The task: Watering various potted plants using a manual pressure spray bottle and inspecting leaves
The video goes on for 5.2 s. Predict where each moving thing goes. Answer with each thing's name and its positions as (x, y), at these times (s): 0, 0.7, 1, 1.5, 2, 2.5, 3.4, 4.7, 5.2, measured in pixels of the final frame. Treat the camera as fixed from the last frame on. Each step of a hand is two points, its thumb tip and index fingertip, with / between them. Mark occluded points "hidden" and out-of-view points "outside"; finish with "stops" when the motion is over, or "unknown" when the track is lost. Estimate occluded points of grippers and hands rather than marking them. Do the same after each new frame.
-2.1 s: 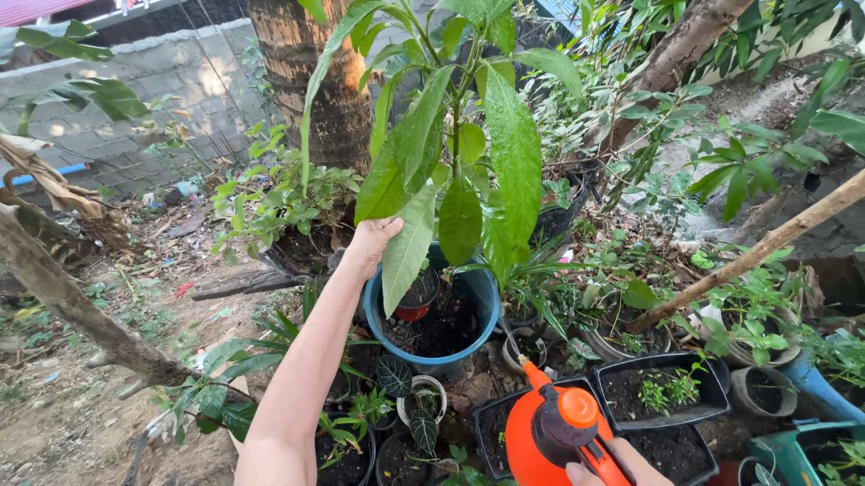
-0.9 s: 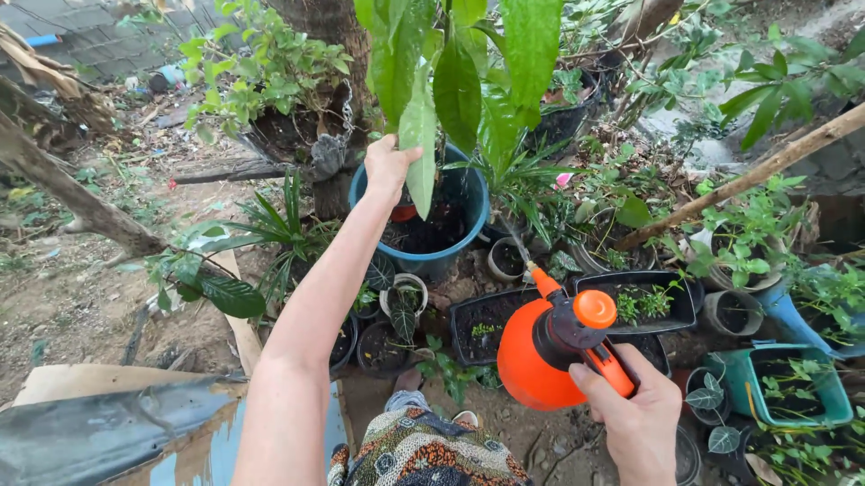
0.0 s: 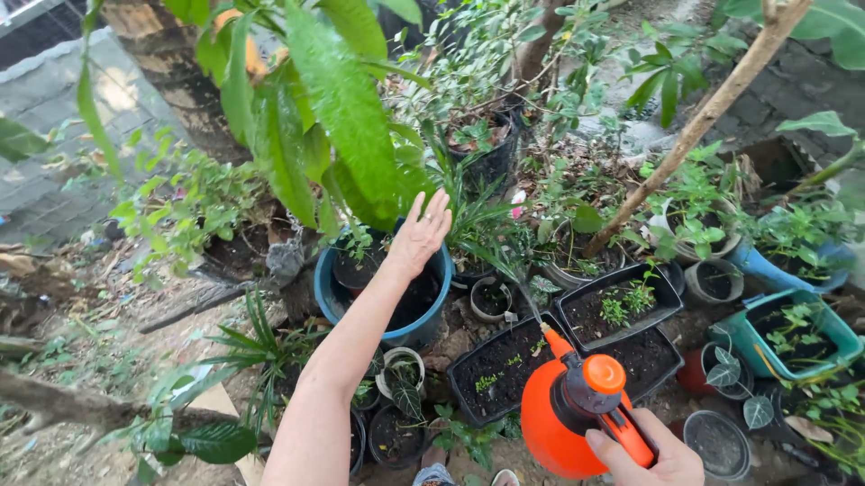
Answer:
orange pressure spray bottle: (573, 412) (556, 411) (539, 415) (527, 414) (523, 403) (500, 388) (474, 393) (467, 370) (464, 380)
left hand: (430, 234)/(450, 207) (374, 146)/(380, 136) (358, 152)/(370, 146) (348, 150)/(365, 145) (358, 159)/(361, 159) (390, 164)/(400, 161) (304, 184)/(281, 165) (402, 215)/(388, 204) (373, 214)/(354, 207)
right hand: (595, 435)/(603, 419) (571, 451)/(580, 405) (551, 455)/(560, 408) (533, 440)/(543, 395) (523, 414)/(531, 396) (499, 400)/(506, 378) (489, 412)/(496, 375) (483, 375)/(499, 363) (470, 389)/(481, 373)

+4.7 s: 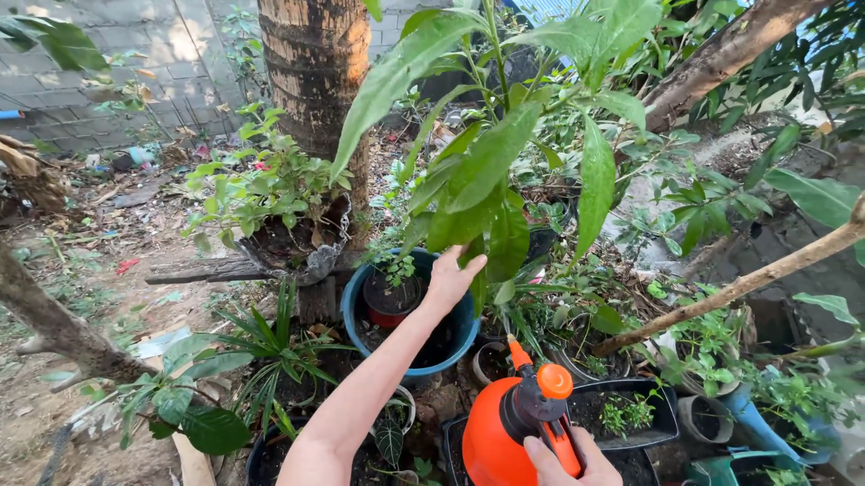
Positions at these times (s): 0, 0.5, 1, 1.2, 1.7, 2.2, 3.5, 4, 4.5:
orange pressure spray bottle: (515, 429) (510, 438) (533, 438) (535, 435) (520, 432) (521, 407) (557, 472) outside outside
left hand: (484, 259)/(469, 243) (457, 249)/(438, 236) (479, 256)/(491, 234) (454, 247)/(456, 237) (431, 236)/(435, 215) (424, 236)/(433, 209) (455, 340)/(455, 322) (494, 382)/(495, 361) (495, 401)/(490, 377)
right hand: (532, 440)/(547, 432) (517, 449)/(527, 436) (540, 451)/(553, 429) (543, 446)/(555, 420) (526, 422)/(532, 407) (535, 425)/(543, 413) (577, 465)/(581, 462) outside outside

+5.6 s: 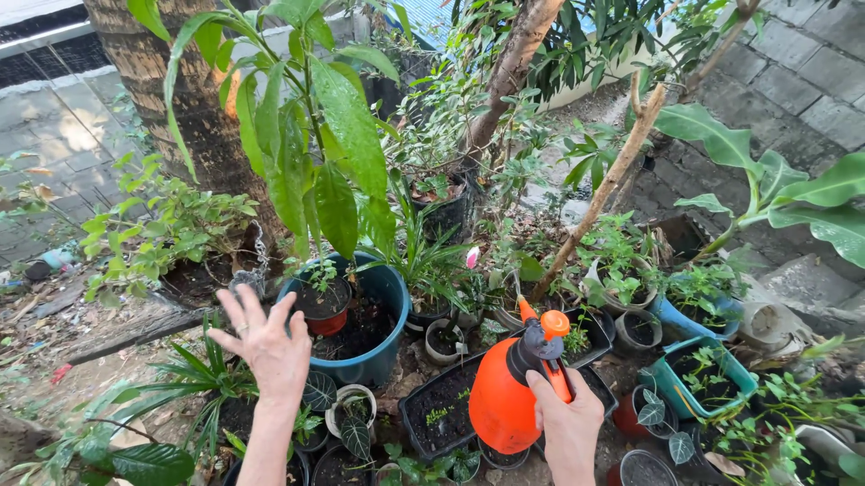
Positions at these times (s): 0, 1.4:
orange pressure spray bottle: (515, 389) (516, 439)
left hand: (300, 316)/(295, 299) (525, 369)/(540, 375)
right hand: (532, 376)/(537, 381) (525, 425)/(532, 416)

